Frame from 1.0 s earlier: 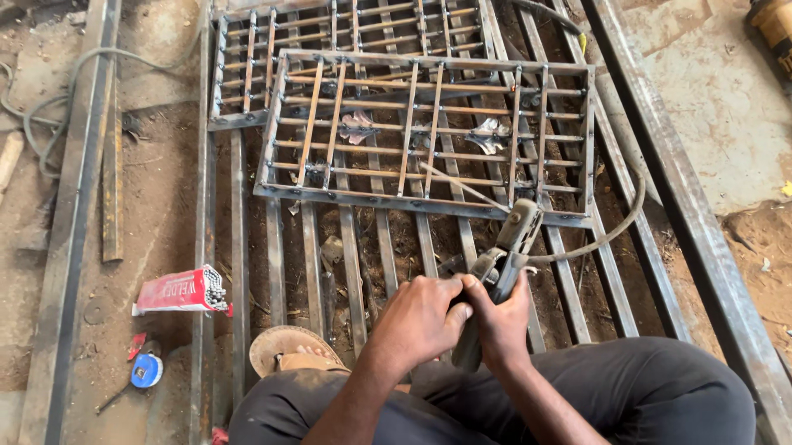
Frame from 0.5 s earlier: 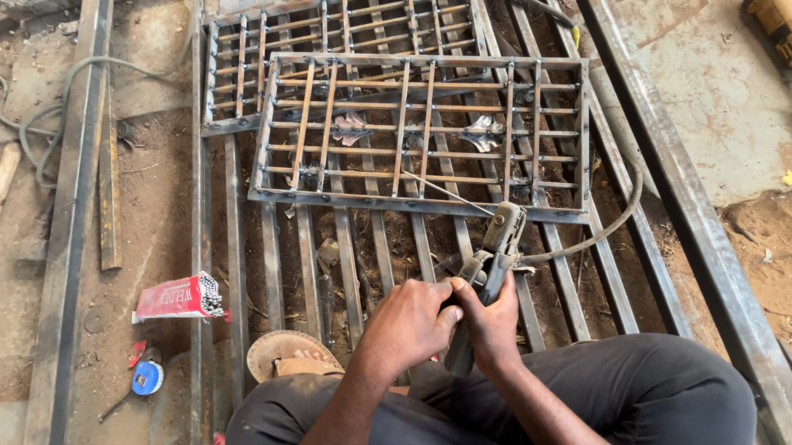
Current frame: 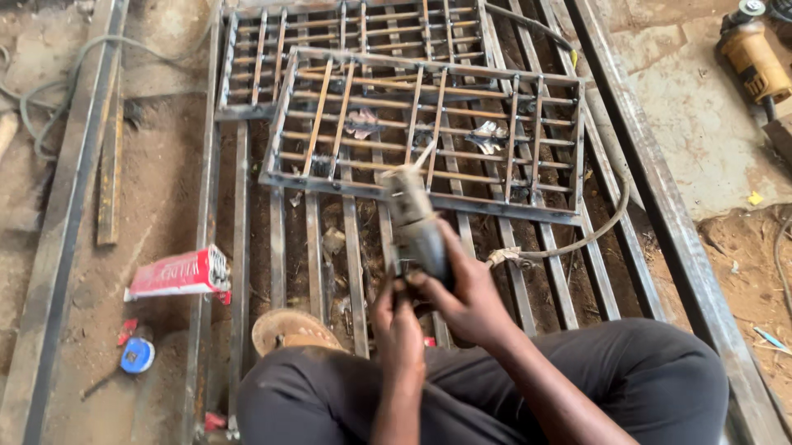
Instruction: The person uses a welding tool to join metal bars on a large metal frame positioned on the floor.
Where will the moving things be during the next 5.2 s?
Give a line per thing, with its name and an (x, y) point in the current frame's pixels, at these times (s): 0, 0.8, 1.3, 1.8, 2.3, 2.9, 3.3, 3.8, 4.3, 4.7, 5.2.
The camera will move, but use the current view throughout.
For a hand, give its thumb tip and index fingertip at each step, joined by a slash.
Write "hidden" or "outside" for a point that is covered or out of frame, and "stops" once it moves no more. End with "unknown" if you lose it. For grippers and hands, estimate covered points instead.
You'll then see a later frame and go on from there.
welding electrode holder with rod: (417, 232) (382, 257) (382, 257) (380, 256) (383, 255) (385, 254) (387, 254) (375, 257) stops
left hand: (397, 280)/(404, 262) (389, 295)/(400, 276) (398, 296)/(401, 275) (403, 299)/(399, 276) (404, 294)/(406, 275) (401, 291)/(404, 274) (403, 291)/(403, 274) (389, 295)/(398, 278) (409, 292)/(399, 280) (393, 291)/(402, 272) (387, 289)/(402, 274)
right hand: (417, 277)/(437, 216) (381, 291)/(392, 239) (381, 289)/(390, 240) (386, 288)/(390, 239) (386, 286)/(393, 237) (387, 286)/(393, 237) (389, 286)/(395, 236) (376, 291)/(376, 238) (381, 289)/(380, 239) stops

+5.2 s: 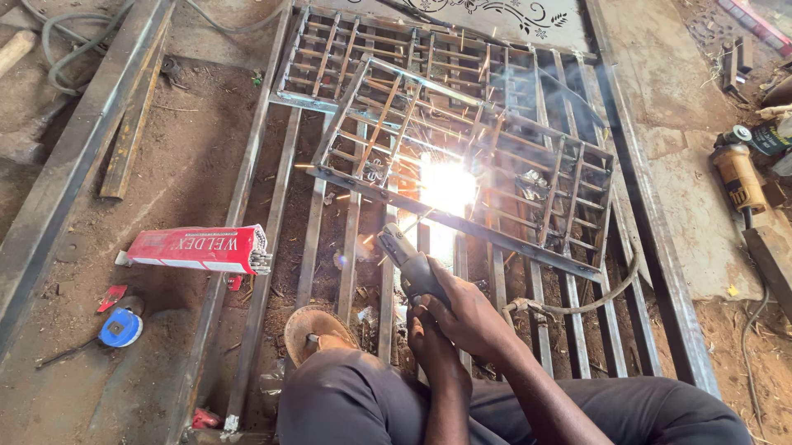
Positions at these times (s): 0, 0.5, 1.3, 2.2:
welding electrode holder with rod: (415, 269) (414, 269) (407, 261) (495, 242)
left hand: (418, 306)/(429, 295) (417, 305)/(427, 290) (408, 305)/(431, 302) (486, 263)/(476, 232)
right hand: (427, 300)/(432, 256) (424, 298)/(432, 252) (421, 299)/(423, 251) (495, 246)/(483, 238)

